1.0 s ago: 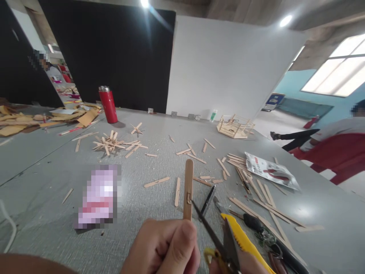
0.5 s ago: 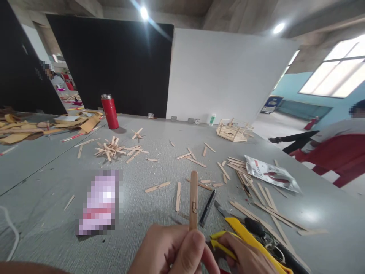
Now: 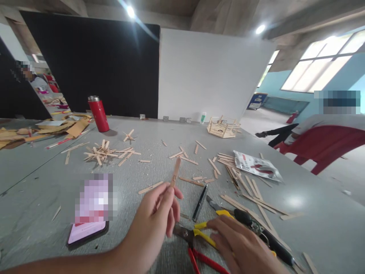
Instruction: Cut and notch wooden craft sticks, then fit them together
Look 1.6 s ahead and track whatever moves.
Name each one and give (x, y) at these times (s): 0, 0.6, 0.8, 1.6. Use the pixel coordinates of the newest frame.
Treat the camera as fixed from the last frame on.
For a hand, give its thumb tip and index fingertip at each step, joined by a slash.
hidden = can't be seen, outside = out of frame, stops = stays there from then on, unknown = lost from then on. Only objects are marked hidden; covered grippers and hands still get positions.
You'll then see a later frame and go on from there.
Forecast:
notched wooden craft stick: (175, 175) (176, 169) (181, 175) (184, 184)
left hand: (178, 186)/(181, 203) (175, 182)/(175, 192) (178, 187)/(178, 201) (178, 191)/(178, 207)
right hand: (225, 235)/(204, 226) (251, 183)/(254, 191) (248, 217)/(249, 220) (234, 173)/(237, 173)

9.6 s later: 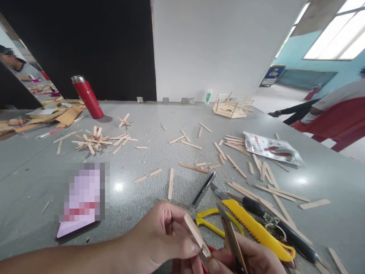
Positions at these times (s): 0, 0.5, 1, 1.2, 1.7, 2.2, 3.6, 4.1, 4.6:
notched wooden craft stick: (198, 236) (195, 236) (201, 223) (190, 218) (190, 213) (192, 199) (203, 239) (201, 237) (201, 224)
slim metal craft knife: hidden hidden (231, 214) (220, 209) (219, 231) (218, 216) hidden hidden (226, 218)
left hand: (209, 246)/(200, 257) (207, 241)/(198, 243) (190, 202)/(188, 221) (183, 200)/(180, 220) (183, 195)/(178, 215) (185, 198)/(183, 219) (197, 243)/(204, 259) (191, 253)/(196, 251) (189, 231)/(192, 245)

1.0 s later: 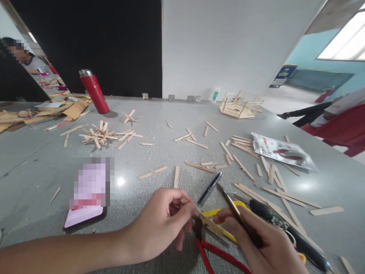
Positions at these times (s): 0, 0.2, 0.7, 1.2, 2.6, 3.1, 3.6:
notched wooden craft stick: (209, 223) (196, 217) (197, 213) (200, 199) (210, 239) (208, 238) (209, 225)
slim metal craft knife: (240, 216) (228, 211) (226, 233) (225, 217) hidden hidden (235, 220)
left hand: (198, 202)/(194, 220) (190, 199)/(186, 219) (190, 194)/(184, 214) (192, 198)/(189, 219) (204, 244)/(210, 260) (198, 253)/(202, 250) (196, 231)/(199, 244)
right hand: (223, 217)/(223, 226) (228, 212)/(221, 196) (239, 239)/(207, 214) (244, 232)/(220, 204) unknown

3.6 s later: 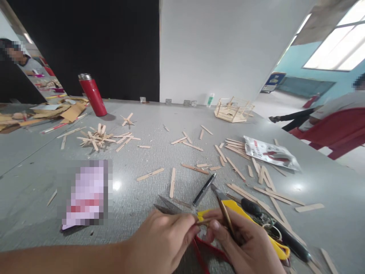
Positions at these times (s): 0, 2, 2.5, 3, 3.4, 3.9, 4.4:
notched wooden craft stick: (202, 221) (209, 219) (198, 202) (192, 196) (193, 215) (183, 247) (195, 235)
scissors with red and yellow handles: (194, 218) (194, 218) (194, 218) (211, 205) (219, 200) stops
slim metal craft knife: (226, 216) hidden hidden hidden (234, 170) (245, 188) (268, 207)
yellow utility knife: (251, 225) (251, 225) (251, 225) (251, 225) (302, 235) (292, 228) (283, 221)
left hand: (190, 227)/(193, 241) (205, 226)/(197, 260) (195, 209)/(191, 240) (188, 204)/(190, 224) (184, 219)/(182, 230) (181, 230)/(183, 227) (189, 269)/(203, 238)

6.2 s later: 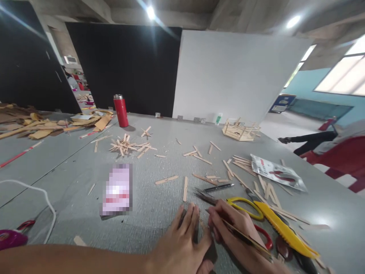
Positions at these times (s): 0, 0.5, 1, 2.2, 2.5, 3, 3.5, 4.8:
notched wooden craft stick: (203, 227) (203, 219) (204, 225) stops
slim metal craft knife: (244, 237) (244, 230) (240, 227) (225, 222) (230, 227) (234, 216) (236, 220) (240, 228)
left hand: (210, 265)/(210, 226) (209, 254)/(213, 225) (206, 247)/(208, 227) (203, 236)/(204, 219) (202, 238)/(204, 222) stops
right hand: (210, 210)/(214, 221) (205, 210)/(213, 225) (205, 205)/(218, 224) (208, 203)/(206, 227) (203, 202)/(211, 227) (201, 205)/(212, 222) (201, 206)/(215, 224) (204, 205)/(215, 226)

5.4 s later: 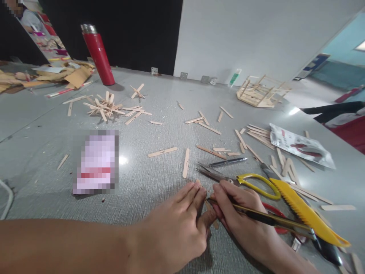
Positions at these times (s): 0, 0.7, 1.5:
slim metal craft knife: (263, 218) (262, 218) (259, 203)

